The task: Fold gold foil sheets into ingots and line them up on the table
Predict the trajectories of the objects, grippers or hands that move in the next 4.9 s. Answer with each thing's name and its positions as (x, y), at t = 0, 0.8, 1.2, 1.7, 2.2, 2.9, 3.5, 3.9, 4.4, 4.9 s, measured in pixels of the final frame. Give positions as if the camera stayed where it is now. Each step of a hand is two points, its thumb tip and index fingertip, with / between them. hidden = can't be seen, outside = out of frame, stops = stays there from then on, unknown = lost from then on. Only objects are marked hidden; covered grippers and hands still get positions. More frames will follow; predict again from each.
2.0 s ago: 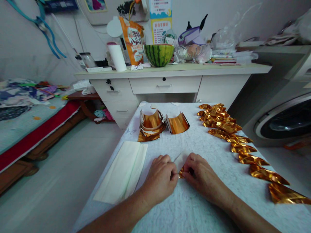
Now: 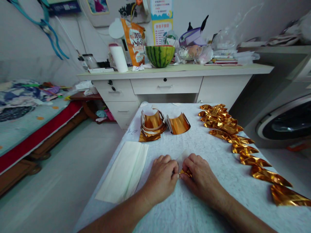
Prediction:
gold foil sheet with white backing: (181, 168) (182, 168) (184, 167) (184, 167) (184, 166) (186, 159) (183, 159) (181, 159) (182, 155) (177, 159)
left hand: (175, 174)/(177, 175) (174, 174)/(177, 175) (174, 175)/(177, 170) (181, 176)/(177, 162) (180, 177)/(180, 166) (179, 161)/(177, 154) (177, 157)/(176, 154) (176, 157)/(172, 149) (179, 164)/(180, 152) (174, 161)/(177, 150)
right hand: (182, 173)/(184, 173) (192, 172)/(175, 153) (199, 160)/(192, 148) (193, 163)/(190, 157) (193, 164)/(188, 153) (192, 163)/(199, 161) (188, 167)/(186, 168) (186, 168)/(185, 168) (183, 165)/(184, 163) (192, 179)/(182, 153)

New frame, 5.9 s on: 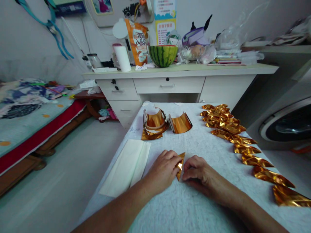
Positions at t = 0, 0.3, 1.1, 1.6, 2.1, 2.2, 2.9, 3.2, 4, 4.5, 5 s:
gold foil sheet with white backing: (180, 166) (180, 166) (180, 166) (180, 165) (179, 167) (179, 166) (181, 167) (181, 166) (183, 168) (186, 161) (182, 163)
left hand: (178, 169)/(185, 164) (178, 173)/(185, 163) (176, 175)/(185, 163) (179, 177)/(185, 163) (181, 180)/(184, 163) (181, 180)/(184, 164) (182, 181)/(184, 163) (182, 180)/(185, 163) (181, 180)/(182, 158) (179, 166)/(179, 153) (171, 154)/(177, 155)
right hand: (185, 181)/(181, 183) (184, 178)/(181, 182) (185, 175)/(183, 176) (184, 174)/(183, 176) (185, 174)/(183, 172) (185, 174)/(183, 172) (193, 169)/(188, 158) (188, 155)/(182, 152) (192, 161)/(192, 162) (193, 159)/(194, 155) (188, 165)/(188, 164)

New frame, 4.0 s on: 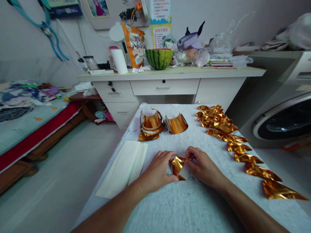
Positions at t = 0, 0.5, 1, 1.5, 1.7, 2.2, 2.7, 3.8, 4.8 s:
gold foil sheet with white backing: (179, 167) (182, 160) (178, 162) (176, 162) (177, 163) stops
left hand: (177, 179)/(179, 157) (176, 165)/(175, 153) (168, 154)/(173, 155) (167, 157)/(173, 157) (168, 159)/(177, 159) (171, 166)/(179, 163) (175, 177)/(179, 167) (177, 172)/(177, 173) (175, 171)/(176, 174)
right hand: (188, 161)/(187, 161) (189, 158)/(190, 154) (184, 164)/(184, 163) (185, 167)/(181, 169) (187, 169)/(182, 172) (191, 178)/(182, 175) (190, 178)/(179, 174) (185, 170)/(184, 173) (187, 164)/(183, 167)

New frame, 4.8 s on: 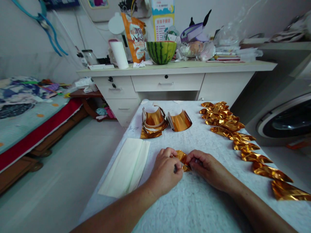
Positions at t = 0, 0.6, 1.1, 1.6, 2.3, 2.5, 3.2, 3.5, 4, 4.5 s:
left hand: (178, 169)/(180, 172) (177, 169)/(180, 172) (178, 169)/(180, 170) (178, 170)/(180, 167) (174, 171)/(181, 167) (173, 170)/(181, 163) (167, 161)/(177, 154) (172, 163)/(176, 158) (176, 166)/(175, 169) (172, 164)/(174, 168)
right hand: (191, 163)/(188, 166) (189, 168)/(187, 166) (191, 160)/(186, 165) (186, 167)/(182, 164) (196, 174)/(186, 166) (187, 170)/(186, 169) (189, 163)/(190, 170) (194, 164)/(193, 169) (194, 167)/(190, 170) (196, 176)/(193, 170)

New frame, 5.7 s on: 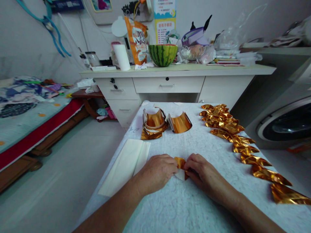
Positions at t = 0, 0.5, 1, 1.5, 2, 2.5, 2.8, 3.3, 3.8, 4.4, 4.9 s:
left hand: (176, 173)/(174, 179) (168, 169)/(172, 168) (170, 169)/(172, 171) (171, 168)/(171, 172) (172, 167)/(172, 171) (175, 170)/(179, 173) (174, 169)/(177, 172) (173, 170)/(180, 173) (178, 171)/(180, 173) (174, 166)/(178, 165) (172, 166)/(172, 165)
right hand: (188, 171)/(186, 176) (190, 172)/(188, 178) (191, 180)/(187, 179) (188, 173)/(185, 177) (191, 171)/(185, 172) (187, 170)/(186, 178) (187, 169)/(185, 174) (188, 170)/(185, 175) (186, 169)/(185, 175) (187, 166)/(185, 171) (187, 166)/(185, 169)

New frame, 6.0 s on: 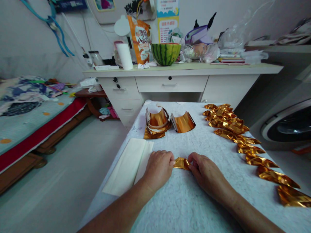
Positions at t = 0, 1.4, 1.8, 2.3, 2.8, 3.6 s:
gold foil sheet with white backing: (181, 163) (179, 163) (181, 163) (184, 165) (188, 165) (189, 163)
left hand: (173, 162)/(173, 164) (176, 164)/(178, 159) (176, 165)/(177, 161) (175, 165)/(175, 163) (182, 165)/(184, 166) (183, 164)/(184, 175)
right hand: (191, 164)/(190, 166) (186, 163)/(184, 166) (191, 164)/(186, 154) (194, 162)/(189, 153) (188, 168)/(187, 168) (191, 164)/(195, 170)

